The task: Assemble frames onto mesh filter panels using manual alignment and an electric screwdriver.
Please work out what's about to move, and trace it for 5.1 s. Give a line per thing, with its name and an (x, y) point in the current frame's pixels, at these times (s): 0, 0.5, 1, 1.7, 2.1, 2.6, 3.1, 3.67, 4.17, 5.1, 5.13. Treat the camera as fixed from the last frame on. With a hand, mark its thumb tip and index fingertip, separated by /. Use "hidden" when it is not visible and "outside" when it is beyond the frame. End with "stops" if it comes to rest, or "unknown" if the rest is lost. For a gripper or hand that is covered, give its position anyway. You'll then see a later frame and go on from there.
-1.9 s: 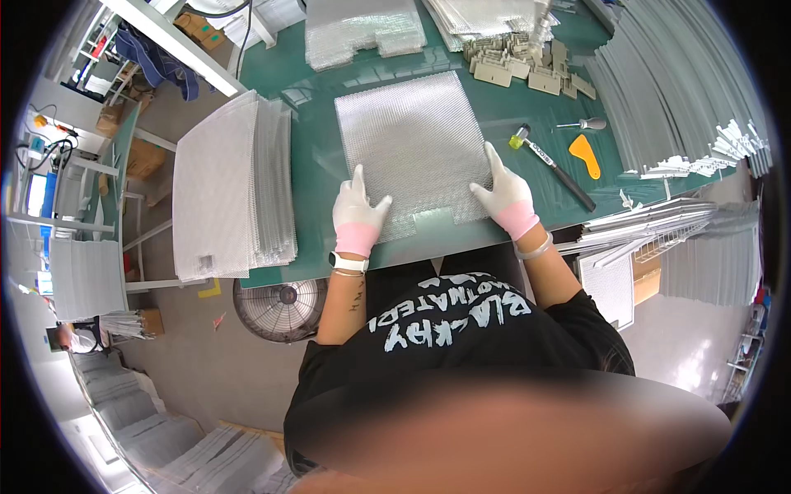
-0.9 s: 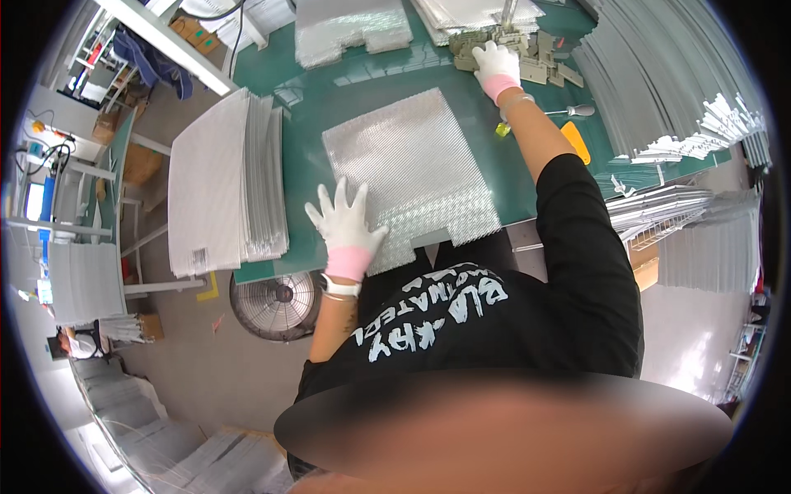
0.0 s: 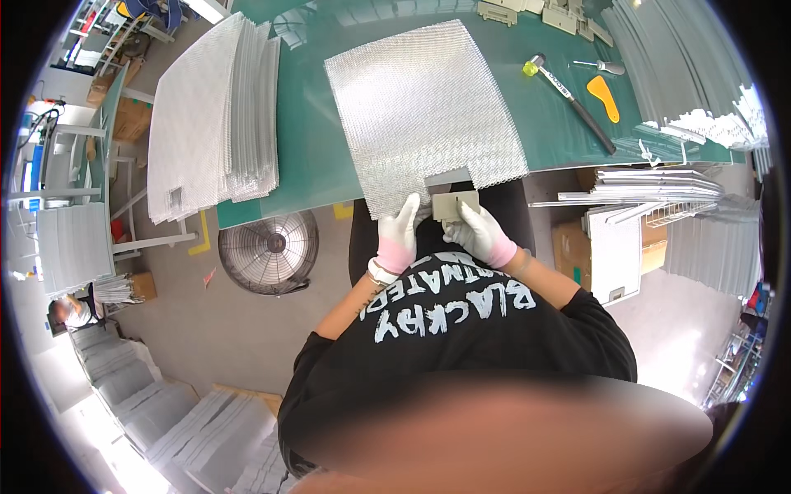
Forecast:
silver mesh filter panel: (423, 114) (423, 120) (422, 118) (432, 125) (442, 139) (445, 143) (452, 120) (443, 85) (443, 85) (428, 93) (429, 98)
beige plastic latch plate: (455, 206) (449, 205) (445, 209) (468, 204) (495, 211) (492, 211) (473, 186) (440, 140) (440, 140) (423, 157) (421, 163)
aluminum frame strip: hidden hidden hidden hidden hidden hidden hidden (578, 207) (450, 238) (511, 206) (511, 208)
left hand: (418, 207)/(423, 200) (418, 205)/(426, 207) (427, 203)/(435, 211) (470, 167)/(477, 127) (487, 184)/(490, 145) (479, 186)/(486, 147) (462, 160)/(482, 132) (477, 220)/(493, 204) (213, 218)/(263, 212) (466, 175)/(481, 170) (469, 172)/(485, 169)
right hand: (464, 201)/(444, 203) (447, 205)/(439, 209) (467, 189)/(460, 196) (481, 189)/(467, 183) (499, 181)/(488, 186) (488, 179)/(479, 175) (454, 205)/(451, 204) (524, 222)/(516, 208) (627, 216)/(618, 213) (503, 124)/(496, 108) (498, 139)/(493, 116)

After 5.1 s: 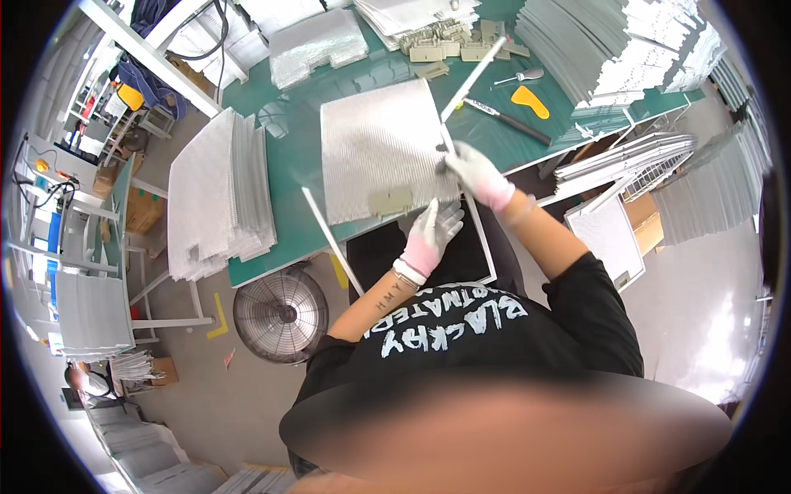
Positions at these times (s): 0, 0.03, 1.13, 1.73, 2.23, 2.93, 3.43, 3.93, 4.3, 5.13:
silver mesh filter panel: (383, 148) (385, 152) (346, 125) (347, 122) (350, 126) (364, 129) (313, 78) outside outside (321, 54)
beige plastic latch plate: (391, 201) (390, 207) (355, 165) (353, 162) (363, 168) (378, 160) (367, 170) (335, 74) (348, 87) (361, 140)
aluminum frame strip: (476, 222) (476, 223) (457, 208) (455, 209) (468, 206) (481, 206) (474, 204) (444, 135) (446, 130) (446, 129)
left hand: (428, 206)/(443, 200) (430, 203)/(446, 198) (397, 139)/(403, 133) (401, 137)/(401, 133) (417, 144)/(423, 141) (311, 198)/(302, 182) (260, 231)/(256, 217) (255, 116)/(249, 108) (272, 135)/(262, 128) (251, 128)/(238, 114)
right hand: (446, 154)/(440, 144) (445, 168)/(439, 152) (444, 174)/(433, 154) (437, 186)/(434, 156) (425, 145)/(418, 132) (439, 132)/(443, 133) (460, 120)/(446, 88) (423, 29)/(446, 44) (432, 44)/(436, 45) (419, 41)/(445, 56)

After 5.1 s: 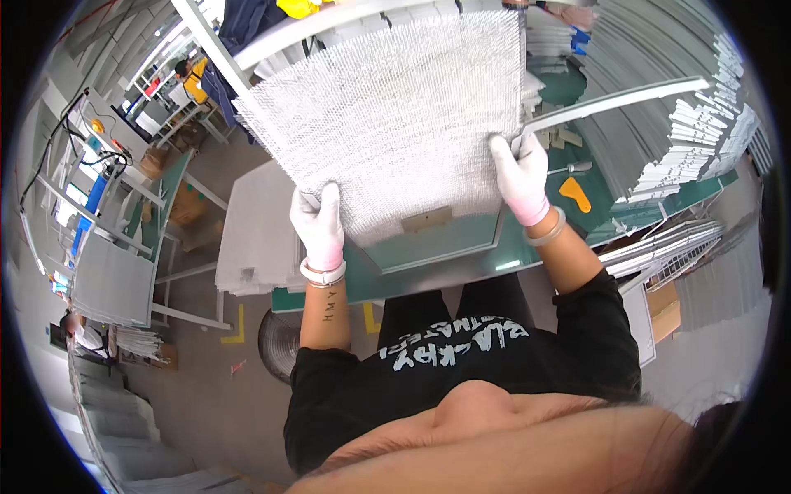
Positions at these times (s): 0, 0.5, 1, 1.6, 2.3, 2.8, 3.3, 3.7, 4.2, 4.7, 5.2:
silver mesh filter panel: (402, 130) (411, 159) (424, 191) (421, 194) (421, 202) (430, 202) (426, 204) (434, 244) (454, 324) (455, 325) (450, 311)
beige plastic latch plate: (426, 220) (429, 234) (436, 250) (434, 252) (433, 251) (440, 254) (434, 244) (427, 232) (436, 257) (440, 258) (439, 250)
aluminum frame strip: (501, 225) (496, 222) (500, 227) (507, 212) (504, 216) (509, 221) (500, 214) (507, 214) (515, 260) (515, 261) (514, 253)
left hand: (331, 186)/(321, 169) (344, 220)/(334, 205) (363, 240)/(353, 225) (329, 196)/(319, 179) (331, 203)/(322, 203) (330, 203)/(319, 206) (325, 215)/(320, 205) (335, 291)/(351, 279) (393, 286)/(406, 275) (397, 291)/(419, 271) (372, 297)/(389, 276)
right hand: (490, 138)/(509, 156) (499, 168)/(494, 148) (493, 196)/(490, 180) (515, 140)/(516, 140) (511, 142)/(510, 135) (505, 147)/(506, 139) (507, 153)/(507, 142) (531, 211)/(532, 206) (549, 323)/(548, 310) (542, 323)/(544, 312) (539, 309)/(536, 304)

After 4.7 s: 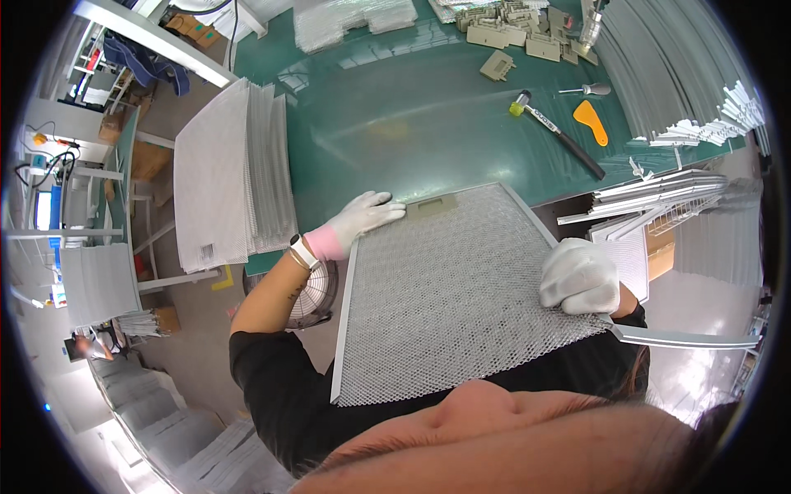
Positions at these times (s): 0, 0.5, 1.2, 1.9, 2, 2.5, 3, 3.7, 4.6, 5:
silver mesh filter panel: (455, 294) (449, 282) (397, 160) (382, 112) (378, 121) (395, 204) (394, 154) (387, 184) (366, 177) (364, 175)
beige plastic latch plate: (433, 207) (432, 202) (421, 194) (409, 187) (404, 191) (407, 202) (410, 215) (397, 232) (385, 233) (382, 230)
aluminum frame strip: (529, 216) (530, 210) (506, 160) (495, 85) (504, 91) (554, 144) (527, 161) (513, 199) (504, 191) (502, 189)
left hand: (381, 236)/(406, 212) (353, 251)/(369, 225) (273, 205)/(265, 181) (267, 135)/(250, 124) (265, 147)/(251, 134) (298, 265)/(298, 240) (283, 160)/(275, 145) (298, 171)/(282, 147) (271, 153)/(230, 150) (270, 149)/(232, 139)
right hand: (561, 317)/(565, 305) (561, 303)/(557, 294) (530, 91)/(521, 80) (440, 161)/(485, 95) (467, 117)/(500, 58) (561, 149)/(548, 106) (533, 115)/(524, 19) (483, 126)/(403, 114) (413, 116)/(320, 111) (417, 107)/(319, 106)

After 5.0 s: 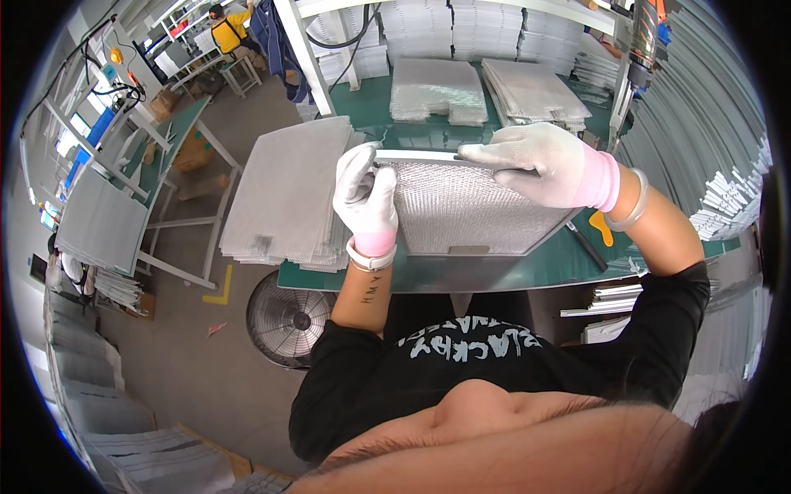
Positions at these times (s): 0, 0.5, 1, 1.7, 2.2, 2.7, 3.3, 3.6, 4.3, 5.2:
silver mesh filter panel: (467, 207) (468, 205) (469, 206) (471, 203) (470, 205) (472, 206) (471, 212) (467, 212) (460, 209) (457, 172)
beige plastic latch plate: (467, 249) (468, 248) (471, 249) (475, 244) (473, 246) (476, 246) (479, 245) (483, 238) (492, 232) hidden
aluminum frame strip: (552, 231) (552, 227) (555, 229) (555, 226) (555, 227) (556, 230) (552, 234) (535, 238) (435, 183) (548, 218)
black-handled mallet with yellow tip: (583, 242) (583, 242) (583, 242) (583, 242) (583, 242) (583, 242) (583, 242) hidden hidden (587, 225)
left hand: (394, 171)/(371, 149) (396, 169)/(377, 146) (382, 169)/(366, 144) (381, 165)/(368, 146) (383, 163)/(377, 142) (388, 169)/(377, 147) (383, 180)/(376, 154) (377, 191)/(367, 162) (382, 191)/(355, 172) (546, 185)/(564, 177)
right hand: (512, 173)/(467, 149) (507, 174)/(466, 149) (509, 172)/(469, 147) (508, 169)/(468, 144) (505, 169)/(466, 144) (507, 173)/(467, 148) (514, 182)/(470, 159) (510, 191)/(474, 171) (504, 199)/(481, 181) (593, 256)/(594, 248)

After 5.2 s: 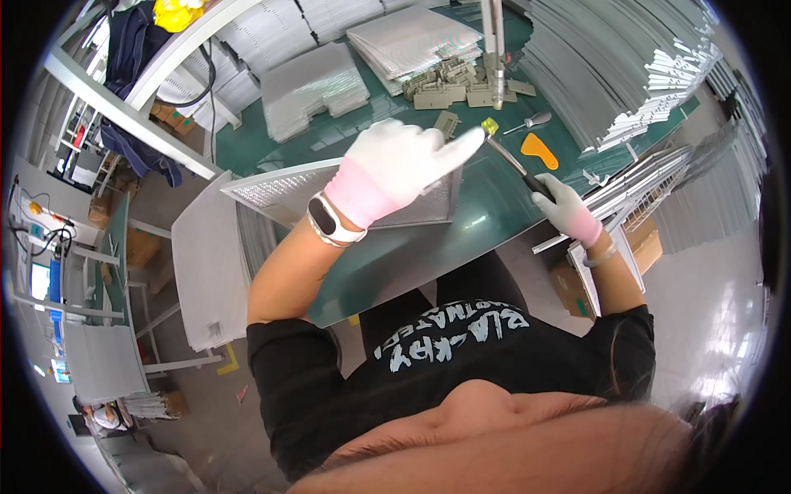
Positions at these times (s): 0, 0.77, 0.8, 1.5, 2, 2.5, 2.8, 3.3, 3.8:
silver mesh filter panel: (328, 198) (327, 199) (329, 197) (345, 187) (346, 177) (338, 176) (347, 197) (352, 161) (347, 178)
beige plastic latch plate: hidden (279, 218) (281, 216) (286, 195) (289, 188) (293, 178) (310, 193) (300, 162) (293, 179)
aluminum frame strip: (454, 195) (456, 188) (459, 187) (354, 155) (353, 141) (317, 136) (352, 206) (349, 125) (340, 147)
black-handled mallet with yellow tip: (517, 164) (641, 115) (608, 128) (509, 159) (509, 159) (509, 159) hidden hidden hidden
electric screwdriver with screw feeder: (493, 40) (493, 40) (493, 40) (468, 28) (431, 44) (395, 58) (422, 92) (536, 102) (511, 64)
left hand: (437, 158)/(455, 139) (448, 165)/(425, 159) (447, 164)/(425, 158) (477, 159)/(461, 168) (481, 141)/(466, 145) (485, 153)/(480, 149) (483, 158)/(470, 151) (482, 143)/(473, 139) (476, 171)/(453, 176)
right hand: (538, 193)/(537, 181) (603, 187)/(607, 135) (601, 193)/(606, 140) unknown

